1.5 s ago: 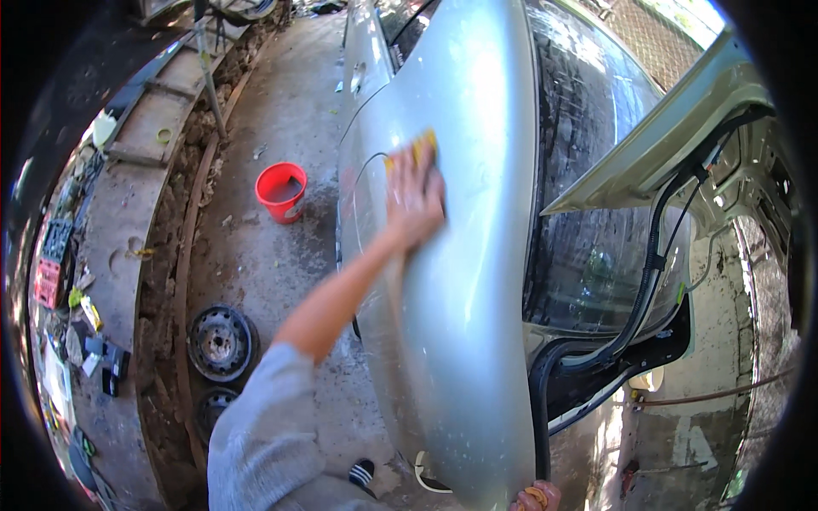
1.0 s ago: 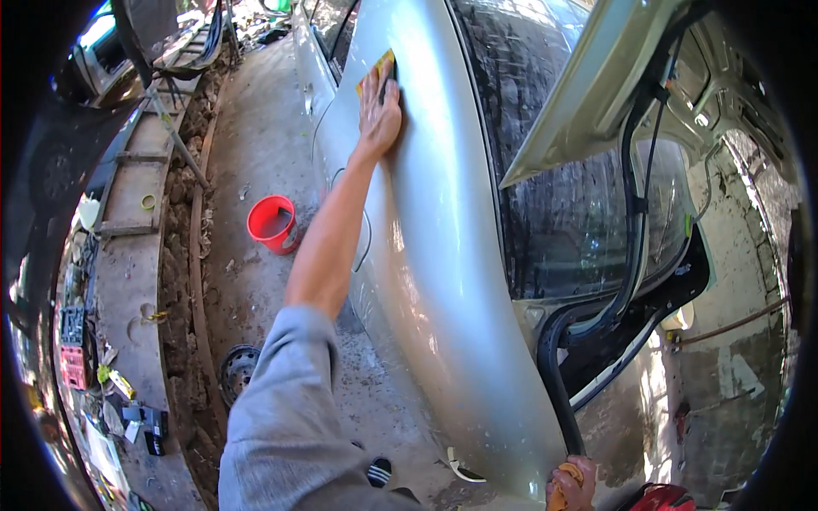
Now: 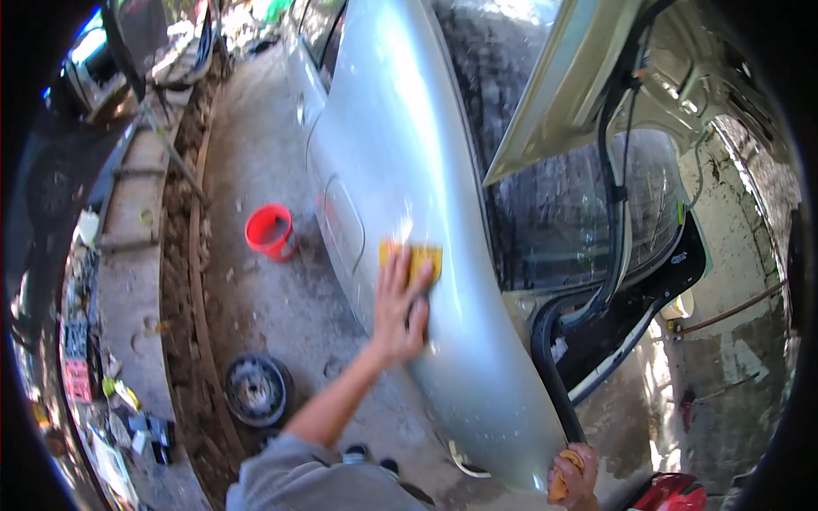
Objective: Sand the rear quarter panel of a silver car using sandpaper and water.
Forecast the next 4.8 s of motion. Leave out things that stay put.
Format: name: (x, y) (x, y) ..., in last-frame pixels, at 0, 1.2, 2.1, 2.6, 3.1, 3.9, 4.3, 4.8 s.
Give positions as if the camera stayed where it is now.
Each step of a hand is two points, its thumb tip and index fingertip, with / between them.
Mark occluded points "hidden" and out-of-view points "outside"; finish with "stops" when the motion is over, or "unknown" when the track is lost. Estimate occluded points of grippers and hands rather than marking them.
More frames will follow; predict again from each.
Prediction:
yellow-backed sandpaper sheet: (410, 266) (374, 165) (382, 111) (381, 204) (371, 231) (368, 175) (417, 171) (388, 39)
orange cloth: (564, 473) (575, 463) (565, 464) (578, 460) (579, 475) (569, 389) (408, 67) (459, 70)
left hand: (414, 246)/(412, 205) (383, 185)/(378, 152) (413, 151)/(413, 118) (400, 250)/(401, 207) (380, 285)/(384, 246) (430, 231)/(414, 194) (430, 171)/(417, 132) (404, 71)/(412, 43)
right hand: (554, 471)/(556, 457) (565, 471)/(563, 461) (553, 465)/(561, 449) (565, 466)/(573, 448) (570, 471)/(581, 454) (553, 386)/(544, 373) (406, 80)/(416, 78) (456, 69)/(455, 51)

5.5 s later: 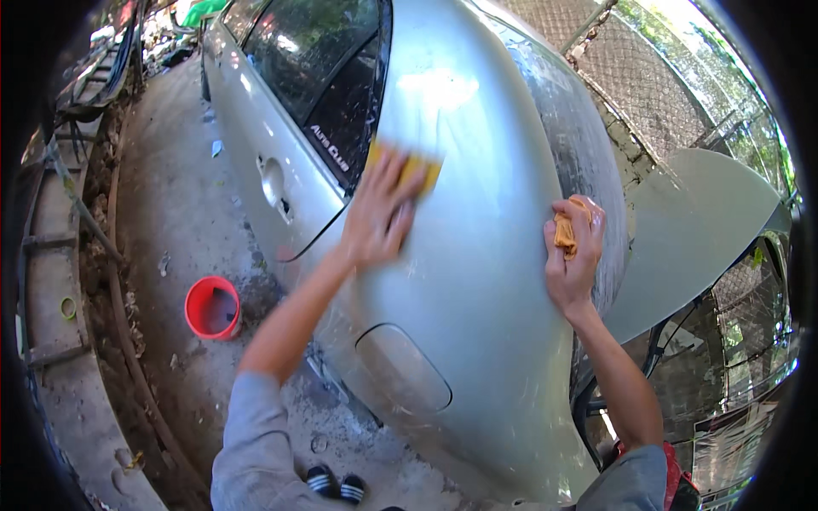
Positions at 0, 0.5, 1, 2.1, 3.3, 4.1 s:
yellow-backed sandpaper sheet: (404, 172) (408, 39) (426, 273) (344, 278) (407, 245) (397, 75)
orange cloth: (567, 227) (548, 221) (575, 228) (584, 223) (572, 223) (544, 227)
left hand: (408, 204)/(420, 166) (434, 86)/(438, 52) (445, 260)/(436, 218) (374, 299)/(354, 263) (436, 249)/(413, 207) (437, 127)/(436, 90)
right hand: (552, 227)/(558, 210) (538, 224)/(547, 204) (556, 222)/(560, 208) (567, 213)/(572, 200) (556, 216)/(562, 201) (539, 215)/(547, 196)

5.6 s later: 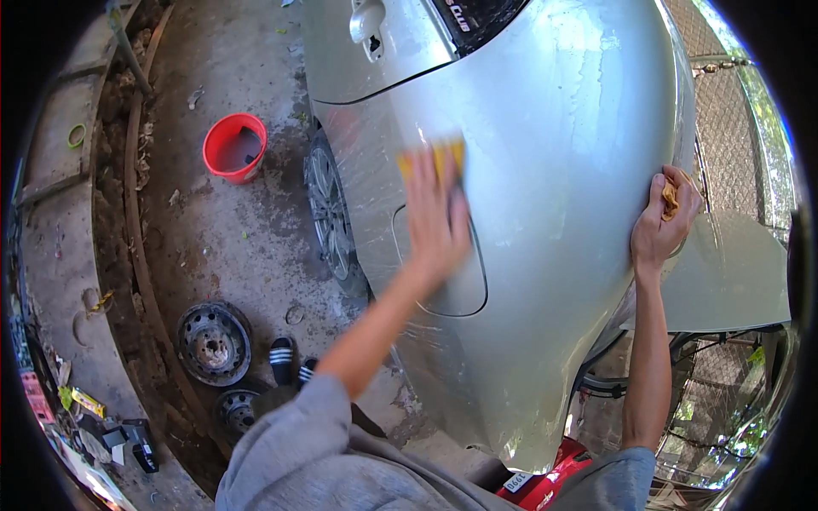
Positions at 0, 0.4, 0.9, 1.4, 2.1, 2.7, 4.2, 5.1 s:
yellow-backed sandpaper sheet: (431, 164) (410, 95) (529, 263) (494, 197) (541, 361) (472, 329) (305, 140) (242, 167)
orange cloth: (670, 199) (663, 193) (661, 179) (548, 207) (544, 440) (548, 438) (393, 356) (263, 163)
left hand: (465, 216)/(455, 168) (456, 144)/(442, 97) (533, 240)/(538, 195) (537, 288)/(539, 245) (540, 365)/(563, 344) (481, 338)/(480, 307) (277, 118)/(316, 115) (239, 184)/(232, 187)
right hand: (658, 176)/(664, 172) (654, 175)/(661, 167) (651, 176)/(660, 164) (550, 227)/(555, 228) (538, 439)/(544, 431) (541, 436)/(548, 429) (385, 352)/(393, 338) (240, 160)/(245, 160)

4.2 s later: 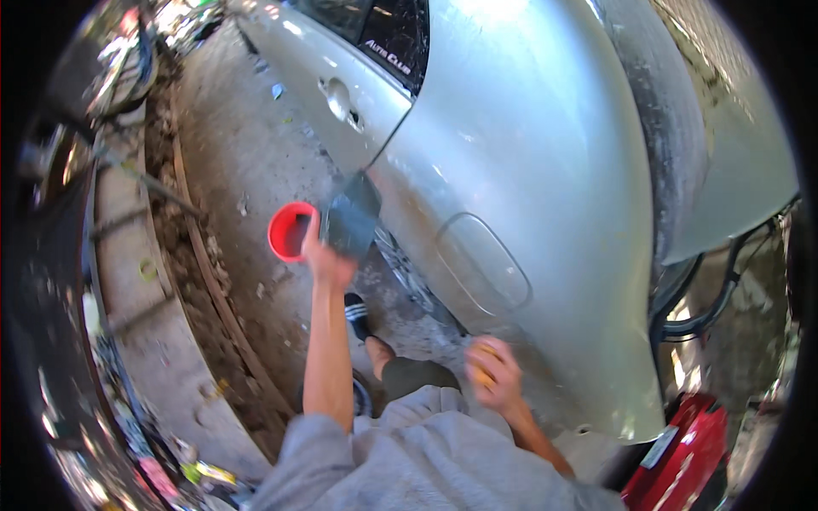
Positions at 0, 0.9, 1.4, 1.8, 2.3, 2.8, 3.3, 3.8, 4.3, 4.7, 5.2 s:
yellow-backed sandpaper sheet: (349, 216) (315, 247) (310, 245) (393, 318) (349, 435) (301, 416) (329, 410) (391, 384) (470, 348) (530, 214) (560, 272)
orange cloth: (483, 365) (332, 239) (338, 204) (351, 142) (642, 159) (569, 68) (585, 47) (483, 177) (538, 20) (564, 21) (572, 29)
left hand: (319, 209)/(349, 194) (318, 262)/(313, 267) (303, 269)/(309, 261) (341, 150)/(357, 135) (638, 180)/(656, 164) (551, 78)/(577, 81) (584, 52)/(593, 42) (467, 177)/(471, 175) (553, 43)/(552, 40) (563, 34)/(573, 23) (568, 33)/(582, 23)
right hand: (476, 364)/(478, 350) (311, 243)/(315, 241) (316, 254)/(318, 249) (385, 331)/(391, 330) (355, 437)/(356, 435) (298, 422)/(299, 423) (329, 417)/(330, 418) (388, 387)/(380, 387) (444, 325)/(449, 328) (507, 175)/(538, 216) (545, 196)/(562, 248)

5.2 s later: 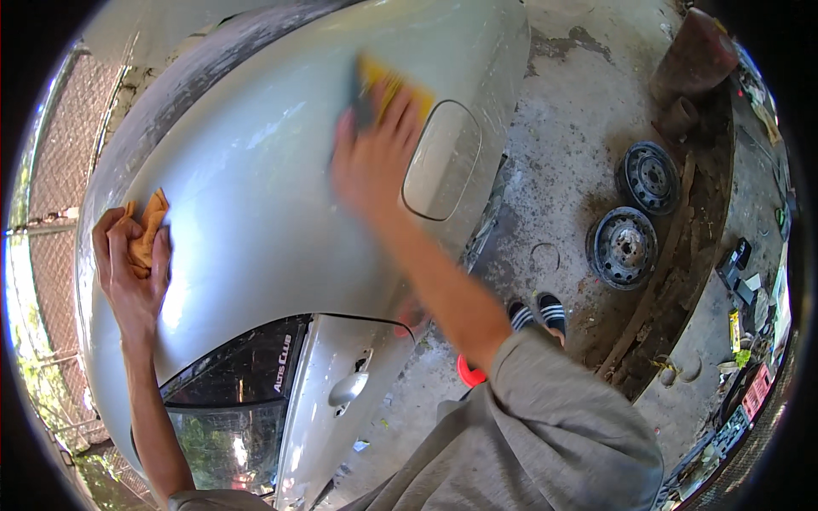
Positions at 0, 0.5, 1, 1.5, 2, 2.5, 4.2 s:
yellow-backed sandpaper sheet: (390, 100) (266, 281) (203, 145) (250, 272) (374, 106) (350, 253) (428, 51)
orange cloth: (144, 234) (138, 243) (130, 137) (104, 275) (100, 264) (98, 267) (88, 267)
left hand: (150, 234)/(132, 229) (148, 241)/(134, 243) (139, 127)/(127, 141) (101, 271)/(90, 249) (101, 258)/(91, 241) (98, 262)/(87, 246) (87, 266)/(78, 250)
right hand: (326, 158)/(365, 112) (272, 274)/(267, 226) (202, 234)/(183, 180) (253, 287)/(234, 243) (313, 188)/(345, 135) (334, 267)/(338, 219) (321, 168)/(350, 117)

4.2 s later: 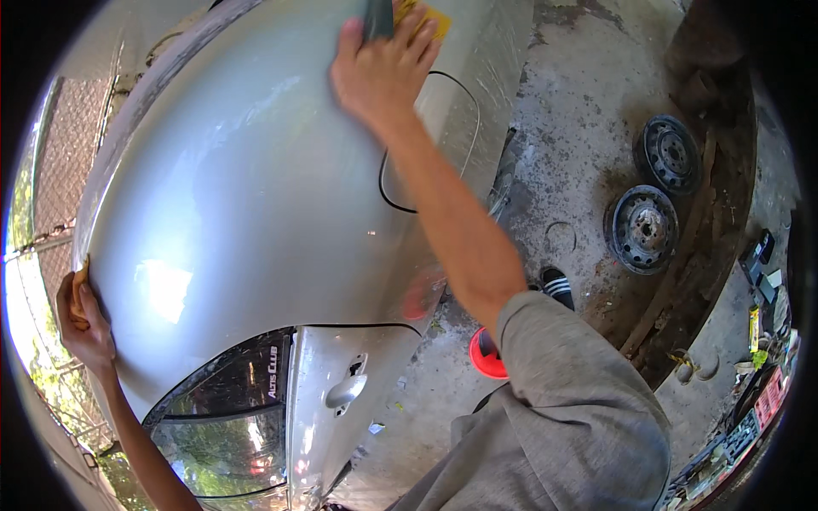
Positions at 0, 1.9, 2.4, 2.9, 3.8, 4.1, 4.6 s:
yellow-backed sandpaper sheet: (403, 22) (362, 283) (394, 234) (357, 298) (350, 228) (336, 292) (298, 283)
orange cloth: (80, 293) hidden hidden (66, 344) hidden hidden (129, 342)
right hand: (292, 167)/(320, 106) (380, 328)/(355, 303) (367, 289)/(369, 254) (357, 317)/(342, 285) (350, 294)/(333, 267) (337, 302)/(319, 269) (345, 325)/(315, 301)

